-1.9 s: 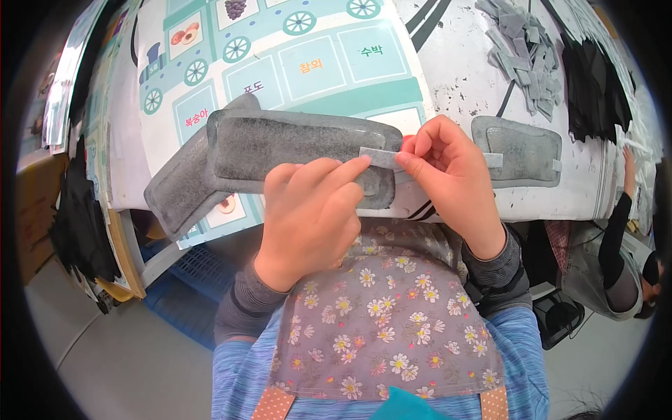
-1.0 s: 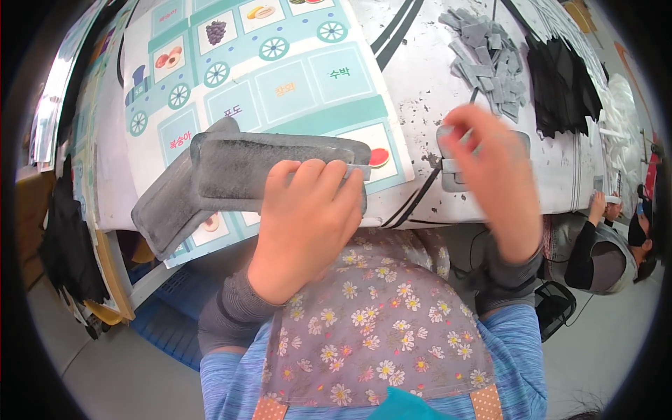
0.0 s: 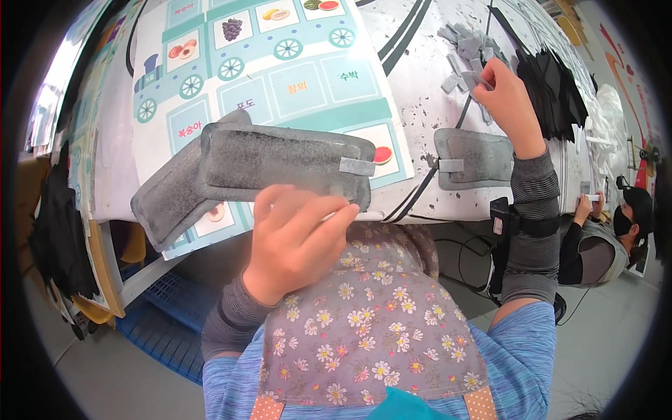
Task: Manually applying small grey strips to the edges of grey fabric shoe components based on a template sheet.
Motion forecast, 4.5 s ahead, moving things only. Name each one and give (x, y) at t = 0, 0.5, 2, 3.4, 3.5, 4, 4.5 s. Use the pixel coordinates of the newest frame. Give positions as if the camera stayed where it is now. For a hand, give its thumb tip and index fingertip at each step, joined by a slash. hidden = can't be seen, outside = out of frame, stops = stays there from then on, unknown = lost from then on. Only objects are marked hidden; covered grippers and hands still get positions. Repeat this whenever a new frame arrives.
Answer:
small grey strip: (483, 82) (413, 167) (204, 156) stops
small grey strip: (328, 217) (341, 221) (161, 256) (150, 230) (152, 223) (157, 220) (165, 219)
left hand: (330, 223)/(351, 211) (345, 225)/(346, 201) (198, 194)/(197, 200) (133, 241)/(141, 238) (135, 233)/(144, 240) (139, 226)/(147, 243) (147, 223)/(156, 246)
right hand: (479, 88)/(486, 84) (439, 163)/(426, 152) (231, 140)/(242, 134) (290, 128)/(281, 120) (310, 135)/(304, 128) (310, 144)/(304, 135) (310, 144)/(306, 135)

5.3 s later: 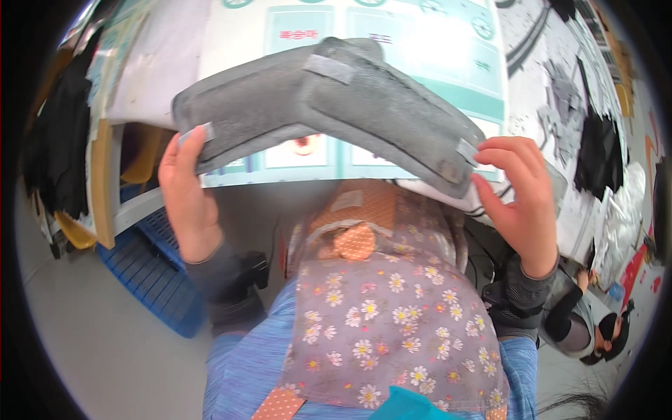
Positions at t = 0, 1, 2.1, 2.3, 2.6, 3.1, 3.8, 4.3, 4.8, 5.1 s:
grey fabric pad: (394, 113) (412, 117) (396, 123) (398, 129) (404, 140) (492, 141) (628, 224) (559, 217) (570, 219) (570, 219)
grey fabric pad: (262, 105) (276, 110) (276, 113) (281, 111) (293, 108) (298, 102) (272, 98) (261, 97) (259, 101) (285, 98)
small grey strip: (200, 134) (219, 143) (221, 148) (221, 145) (221, 143) (215, 143) (194, 134) (181, 137) (176, 150) (200, 142)
left hand: (195, 131)/(203, 122) (221, 135)/(222, 117) (224, 135)/(228, 121) (224, 133)/(226, 118) (222, 133)/(226, 117) (215, 133)/(218, 118) (186, 134)/(196, 122) (171, 135)/(190, 118) (164, 151)/(187, 124) (189, 140)/(205, 117)
right hand: (485, 174)/(486, 157) (346, 48)/(345, 48) (363, 58)/(364, 57) (396, 68)/(388, 58) (435, 81)/(427, 78) (554, 133)/(559, 126) (651, 232)/(649, 231) (568, 242)/(565, 239) (584, 250)/(584, 238) (600, 234)/(601, 225)

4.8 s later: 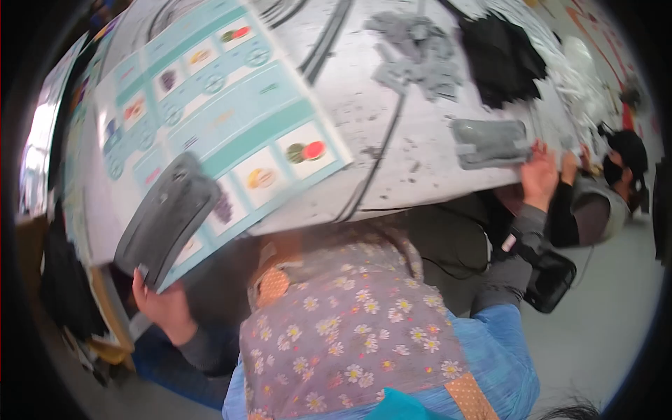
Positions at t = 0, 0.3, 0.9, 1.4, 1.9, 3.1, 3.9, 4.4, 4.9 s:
grey fabric pad: (168, 218) (180, 209) (183, 214) (188, 218) (190, 215) (191, 216) (188, 216) (175, 220) (129, 246)
small grey strip: (143, 270) (154, 259) (155, 264) (159, 268) (166, 266) (167, 266) (163, 266) (154, 263) (116, 300)
small grey strip: hidden hidden (400, 52) (296, 88) (229, 168) (229, 174) (225, 176) (382, 131) (382, 131)
left hand: (136, 273)/(141, 251) (147, 261)/(149, 241) (145, 264)/(132, 261) (154, 271)/(149, 258) (162, 267)/(157, 249) (162, 267)/(159, 248) (161, 265)/(156, 248) (143, 270)/(145, 268) (112, 300)/(103, 298)
right hand: (551, 154)/(543, 143) (535, 131)/(532, 121) (398, 56)/(409, 52) (298, 84)/(286, 75) (244, 169)/(223, 166) (247, 170)/(221, 171) (251, 162)/(228, 164) (283, 156)/(256, 144) (265, 168)/(253, 153)

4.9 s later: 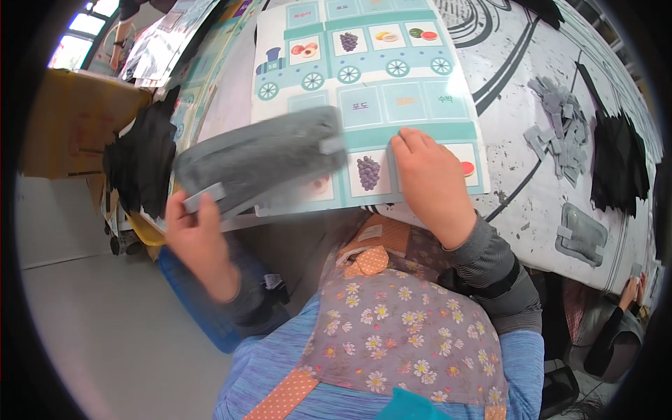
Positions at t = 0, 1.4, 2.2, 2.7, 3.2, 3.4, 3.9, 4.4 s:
grey fabric pad: (260, 160) (441, 168) (451, 158) stops
small grey strip: (205, 196) (388, 152) (403, 148) stops
left hand: (201, 194)/(190, 187) (374, 153)/(347, 118) (380, 148)/(349, 99) (515, 229)/(508, 219) (494, 229)/(496, 226) (495, 239)/(485, 231) (478, 263)/(471, 245) (430, 233)/(407, 232)
right hand: (406, 162)/(401, 145) (555, 213)/(562, 196) (541, 220)/(545, 208) (531, 230)/(541, 207) (532, 226)/(543, 208) (530, 226)/(540, 208) (521, 231)/(526, 219) (485, 258)/(482, 247)

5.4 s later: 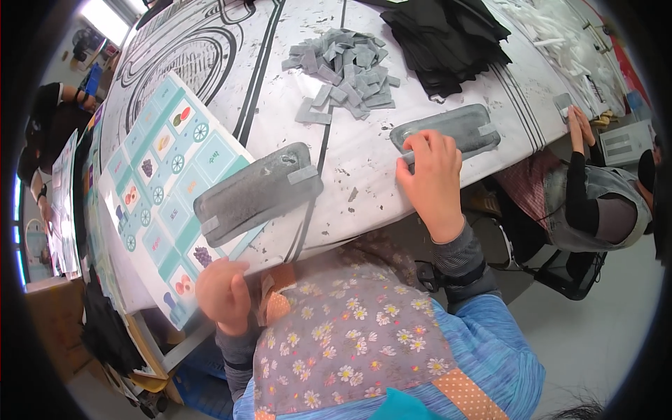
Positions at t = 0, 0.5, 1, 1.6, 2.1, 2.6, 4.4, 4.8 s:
grey fabric pad: (449, 132) (495, 120) (516, 121) stops
grey fabric pad: (258, 193) (258, 193) (258, 193) (255, 194) (255, 195) (385, 169) (424, 138) (424, 138)
fruit train picture sheet: (170, 189) (170, 189) (170, 189) (170, 189) (170, 189) (170, 189) (141, 208) (143, 209)
left hand: (235, 272)/(238, 270) (227, 271)/(228, 272) (217, 259)/(221, 261) (256, 252)/(253, 256) (260, 251)/(256, 256) (260, 253)/(256, 256) (77, 269)/(73, 266) (72, 266)/(75, 265)
right hand: (403, 162)/(409, 148) (464, 132)/(465, 129) (450, 116)/(453, 111) (318, 164)/(324, 161) (320, 165)/(324, 163) (452, 143)/(455, 141) (289, 165)/(284, 163) (295, 176)/(294, 155)

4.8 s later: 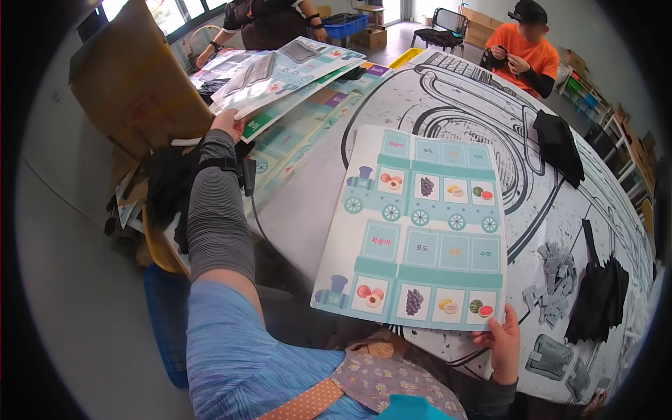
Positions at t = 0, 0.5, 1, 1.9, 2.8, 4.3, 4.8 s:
small grey strip: hidden hidden hidden hidden hidden (517, 301) (459, 325)
fruit train picture sheet: (418, 223) (428, 203) (423, 185) hidden hidden hidden hidden
fruit train picture sheet: (281, 73) (282, 70) (282, 60) (314, 34) (456, 235) (445, 264) (445, 264)
grey fabric pad: (299, 50) (299, 50) (300, 38) outside (512, 239) (433, 304) (433, 304)
left hand: (238, 109)/(240, 113) (249, 106)/(251, 103) (250, 103)/(246, 96) (231, 114)/(233, 96) (316, 125)/(334, 124) (390, 302)/(399, 290) (422, 333)/(440, 333)
right hand: (493, 317)/(498, 302) (511, 311)/(515, 288) (512, 300)/(515, 276) (372, 160)/(369, 165) (500, 303)/(503, 284) (517, 312)/(520, 309) (469, 329)/(479, 325)

